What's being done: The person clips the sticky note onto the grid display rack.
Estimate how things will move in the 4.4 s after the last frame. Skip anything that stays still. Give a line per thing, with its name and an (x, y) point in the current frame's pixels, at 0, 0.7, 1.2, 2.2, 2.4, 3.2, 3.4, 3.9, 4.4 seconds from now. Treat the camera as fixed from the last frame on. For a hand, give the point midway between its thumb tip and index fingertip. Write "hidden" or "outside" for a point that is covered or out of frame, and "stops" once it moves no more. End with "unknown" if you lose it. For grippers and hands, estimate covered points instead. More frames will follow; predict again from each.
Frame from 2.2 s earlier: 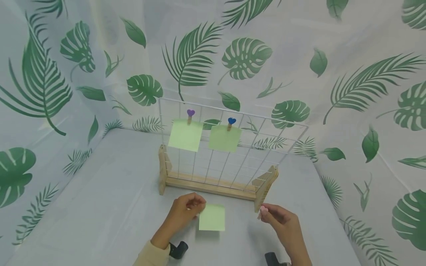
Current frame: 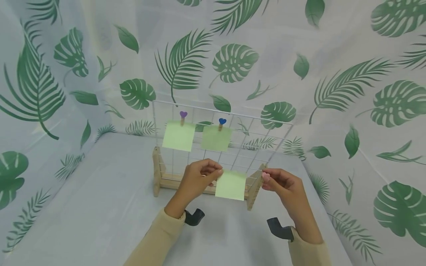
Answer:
light green sticky note: (231, 185) (239, 174) (244, 166) (251, 154) (252, 151) (254, 147) (254, 146) (253, 144) (251, 143)
pink heart wooden clothespin: (264, 180) (265, 172) (267, 165) (271, 154) (271, 151) (269, 136) (268, 133) (260, 132) (259, 130)
left hand: (230, 171) (238, 160) (243, 152) (248, 139) (250, 138) (252, 133) (253, 133) (252, 132) (249, 133)
right hand: (269, 174) (270, 166) (273, 160) (277, 150) (279, 148) (280, 134) (279, 131) (270, 129) (272, 127)

